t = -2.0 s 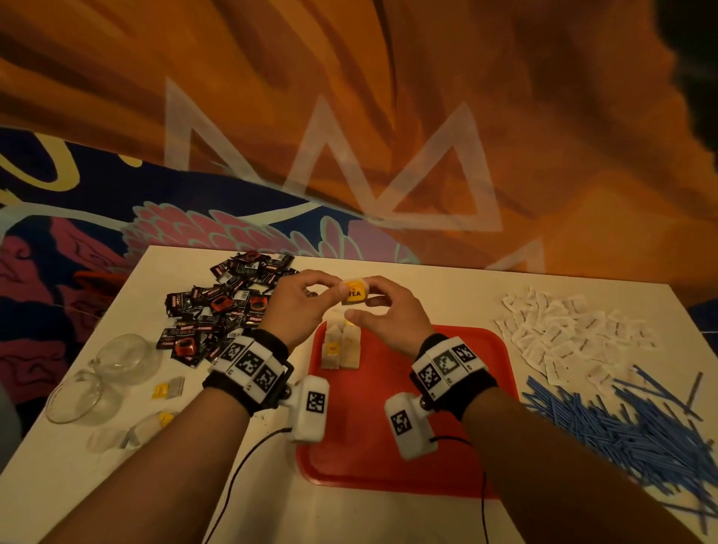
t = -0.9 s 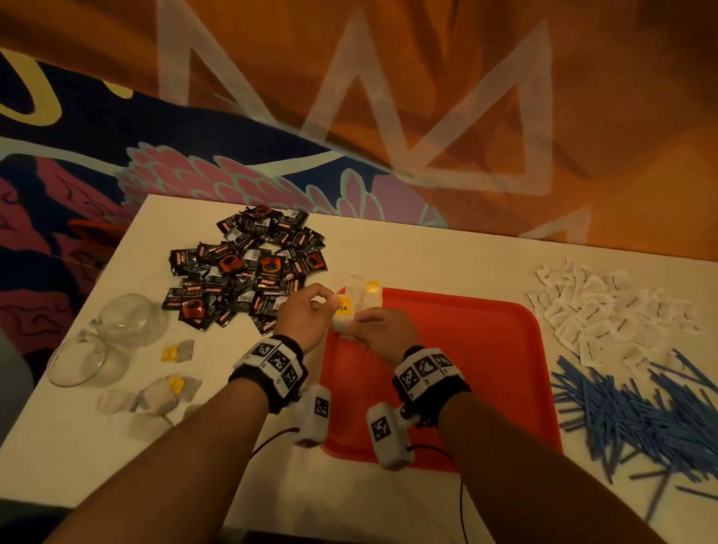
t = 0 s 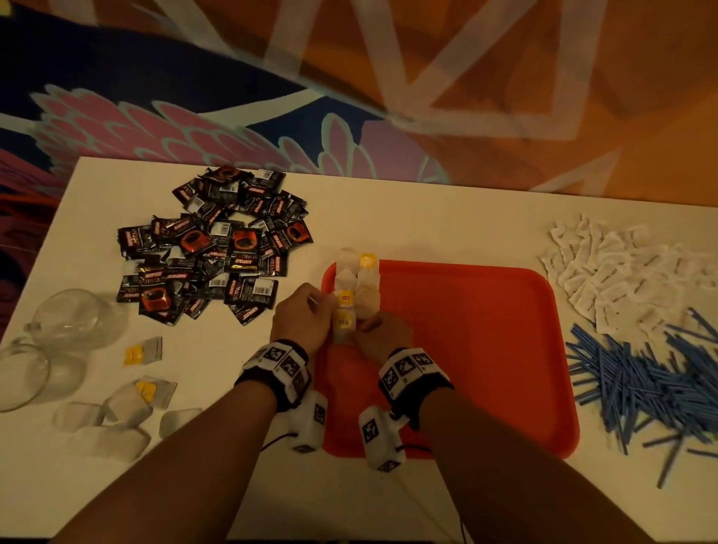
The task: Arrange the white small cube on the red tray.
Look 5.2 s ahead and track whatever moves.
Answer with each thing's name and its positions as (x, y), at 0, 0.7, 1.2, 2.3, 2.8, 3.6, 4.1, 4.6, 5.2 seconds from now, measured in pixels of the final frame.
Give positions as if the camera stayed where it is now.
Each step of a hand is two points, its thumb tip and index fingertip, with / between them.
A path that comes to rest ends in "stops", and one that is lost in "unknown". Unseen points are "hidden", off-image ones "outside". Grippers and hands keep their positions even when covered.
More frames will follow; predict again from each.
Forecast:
white tea bag with yellow tag: hidden (347, 312) (360, 315) (374, 279) (402, 266) (432, 278) (389, 320) (368, 327) (367, 327)
left hand: (331, 293)/(324, 305) (337, 242)/(366, 285) (365, 274)/(391, 293) (362, 227)/(390, 241) (385, 236)/(383, 221) (421, 264)/(430, 269) (343, 324)/(342, 313) (341, 340)/(343, 333) (342, 341)/(342, 329)
right hand: (350, 328)/(359, 328) (354, 295)/(351, 302) (400, 254)/(399, 262) (365, 290)/(378, 275) (417, 261)/(420, 273) (436, 298)/(449, 304) (393, 330)/(394, 330) (382, 333)/(376, 336) (383, 333)/(382, 324)

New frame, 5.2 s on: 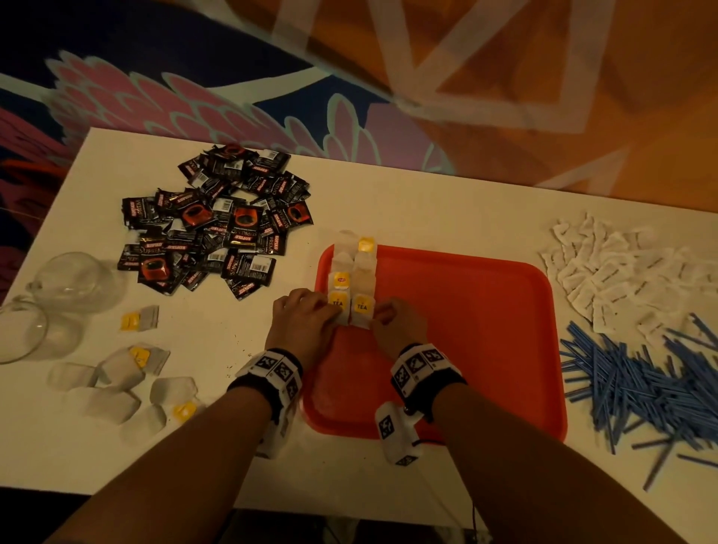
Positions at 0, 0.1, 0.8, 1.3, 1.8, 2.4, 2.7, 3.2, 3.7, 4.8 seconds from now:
plain white tea bag: (173, 390) (173, 390) (173, 390) (165, 387) (209, 391) (243, 299) (272, 284) (335, 263) (354, 234) (339, 327)
plain white tea bag: (144, 424) (144, 424) (144, 424) hidden hidden hidden hidden (275, 288) hidden (270, 300)
white tea bag with yellow tag: (185, 412) (185, 412) (185, 412) (193, 410) (201, 369) (216, 299) hidden hidden hidden hidden
left hand: (335, 322)/(336, 311) (334, 323)/(337, 312) (267, 347)/(269, 326) (201, 412)/(188, 394) (209, 400)/(208, 396) (251, 292)/(250, 282) (272, 266)/(283, 263) (299, 219)/(304, 248) (352, 217)/(357, 231) (293, 288)/(301, 292)
right hand: (376, 317)/(376, 308) (373, 316)/(372, 307) (349, 327)/(341, 320) (264, 366)/(261, 355) (257, 376)/(252, 373) (254, 319)/(257, 311) (289, 287)/(290, 295) (352, 237)/(352, 242) (371, 215)/(380, 204) (345, 332)/(348, 331)

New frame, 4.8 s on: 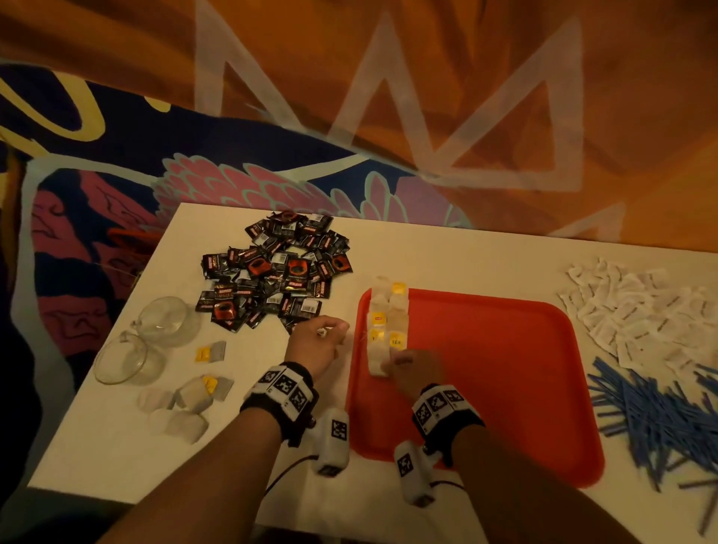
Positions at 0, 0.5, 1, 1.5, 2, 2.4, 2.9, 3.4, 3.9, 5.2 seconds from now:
plain white tea bag: (323, 332) (303, 349) (333, 349) (379, 334) (391, 315) (386, 319) (400, 356) (396, 365) stops
white tea bag with yellow tag: hidden hidden hidden (358, 343) hidden hidden hidden hidden hidden (379, 336)
left hand: (341, 323)/(348, 326) (322, 343)/(327, 346) (315, 300)/(349, 328) (349, 284)/(376, 316) (381, 303)/(384, 306) (378, 296)/(380, 299) (365, 353)/(367, 352) (373, 375)/(376, 367) (369, 338)/(368, 351) (373, 323)/(377, 325)
right hand: (384, 364)/(386, 363) (377, 369)/(388, 366) (367, 339)/(371, 337) (383, 316)/(383, 318) (388, 318)/(393, 307) (385, 326)/(391, 323) (406, 366)/(408, 372) (401, 370)/(408, 372) (403, 363)/(406, 362) (384, 329)/(377, 327)

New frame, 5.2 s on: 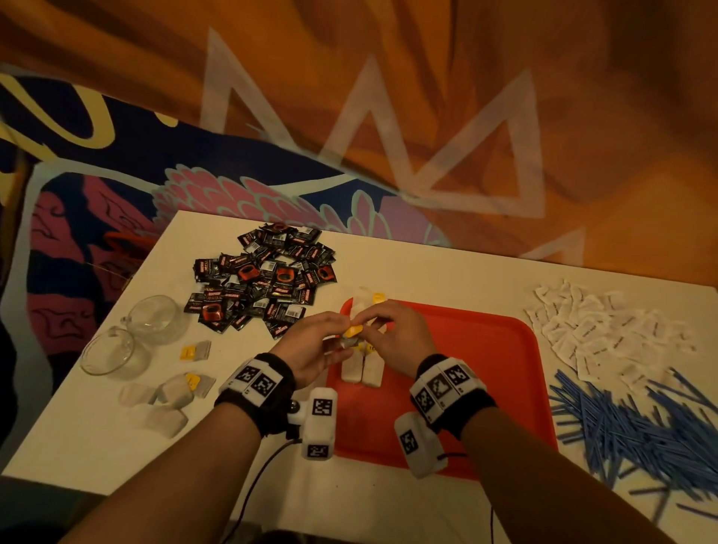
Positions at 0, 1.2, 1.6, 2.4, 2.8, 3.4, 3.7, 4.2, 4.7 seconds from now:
white tea bag with yellow tag: (353, 333) (348, 352) (350, 385) (346, 381) (352, 385) stops
plain white tea bag: (175, 391) (175, 391) (175, 391) (175, 391) (175, 391) (175, 391) (175, 391) (179, 387) (236, 384)
white tea bag with yellow tag: (200, 384) (200, 384) (200, 384) (200, 384) (200, 384) (200, 384) (200, 384) (200, 381) (251, 387)
left hand: (349, 323)/(352, 324) (345, 339)/(346, 338) (347, 370)/(347, 372) (342, 390)/(346, 381) (351, 411)/(348, 402) (340, 387)/(341, 379) (303, 373)/(301, 361) (226, 397)/(204, 386) (234, 397)/(203, 392)
right hand: (359, 328)/(351, 324) (351, 352)/(354, 354) (353, 385)/(355, 390) (384, 379)/(385, 376) (383, 380)/(384, 378) (380, 373)/(383, 360) (381, 366)/(385, 358) (309, 369)/(310, 361) (294, 385)/(295, 379)

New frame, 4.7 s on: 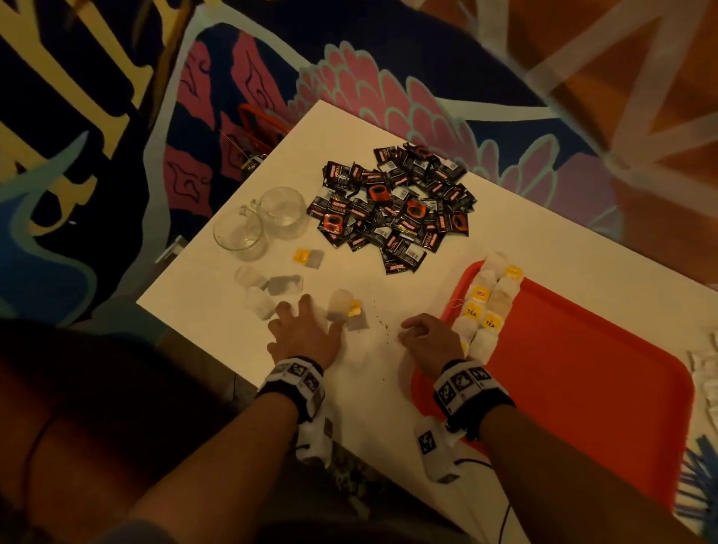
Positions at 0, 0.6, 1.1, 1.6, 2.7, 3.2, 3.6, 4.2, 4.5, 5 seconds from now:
plain white tea bag: (340, 304) (369, 306) (404, 307) (503, 274) (587, 276) (547, 287) (508, 318) (478, 362) stops
white tea bag with yellow tag: (356, 313) (379, 316) (407, 320) (478, 323) hidden (504, 308) (470, 332) hidden hidden hidden
left hand: (339, 317)/(309, 300) (374, 332)/(375, 329) (408, 300)/(436, 286) (479, 310)/(519, 294) (587, 295)/(561, 278) (536, 281)/(529, 285) (505, 307)/(503, 313) (460, 365)/(457, 356) (453, 368)/(456, 354) (452, 361)/(454, 350)
right hand: (403, 331)/(403, 324) (427, 343)/(425, 339) (446, 296)/(446, 290) (496, 270)/(505, 277) (593, 256)/(594, 262) (551, 303)/(560, 295) (497, 330)/(506, 328) (485, 375)/(479, 371) (489, 370)/(483, 365) (491, 374)/(481, 353)

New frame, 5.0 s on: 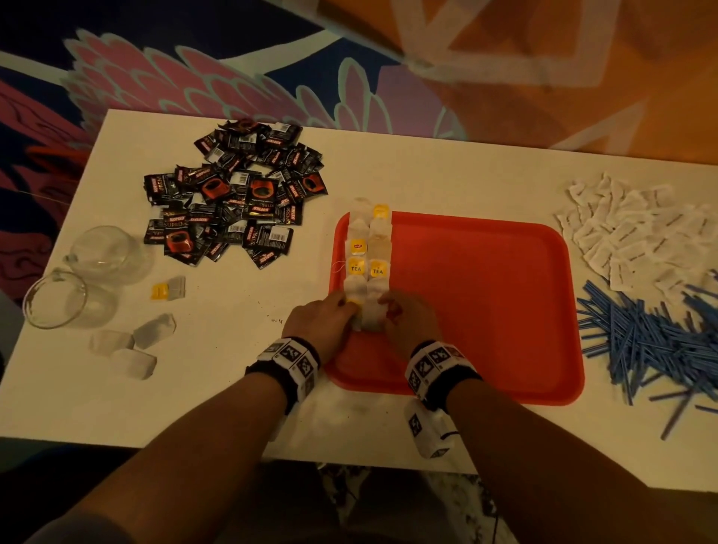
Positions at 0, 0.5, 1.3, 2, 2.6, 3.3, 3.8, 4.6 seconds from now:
white tea bag with yellow tag: hidden hidden (336, 284) (371, 221) (367, 209) (351, 305) (351, 334) (349, 355)
left hand: (352, 325)/(354, 313) (359, 321)/(354, 302) (313, 222)/(359, 254) (350, 200)/(360, 200) (349, 197)/(353, 202) (313, 265)/(321, 279) (277, 291)/(293, 308) (298, 254)/(347, 284)
right hand: (394, 319)/(378, 304) (386, 318)/(376, 297) (348, 286)/(348, 281) (366, 233)/(379, 223) (368, 237)/(367, 236) (356, 308)/(361, 306) (341, 339)/(355, 329) (323, 319)/(331, 301)

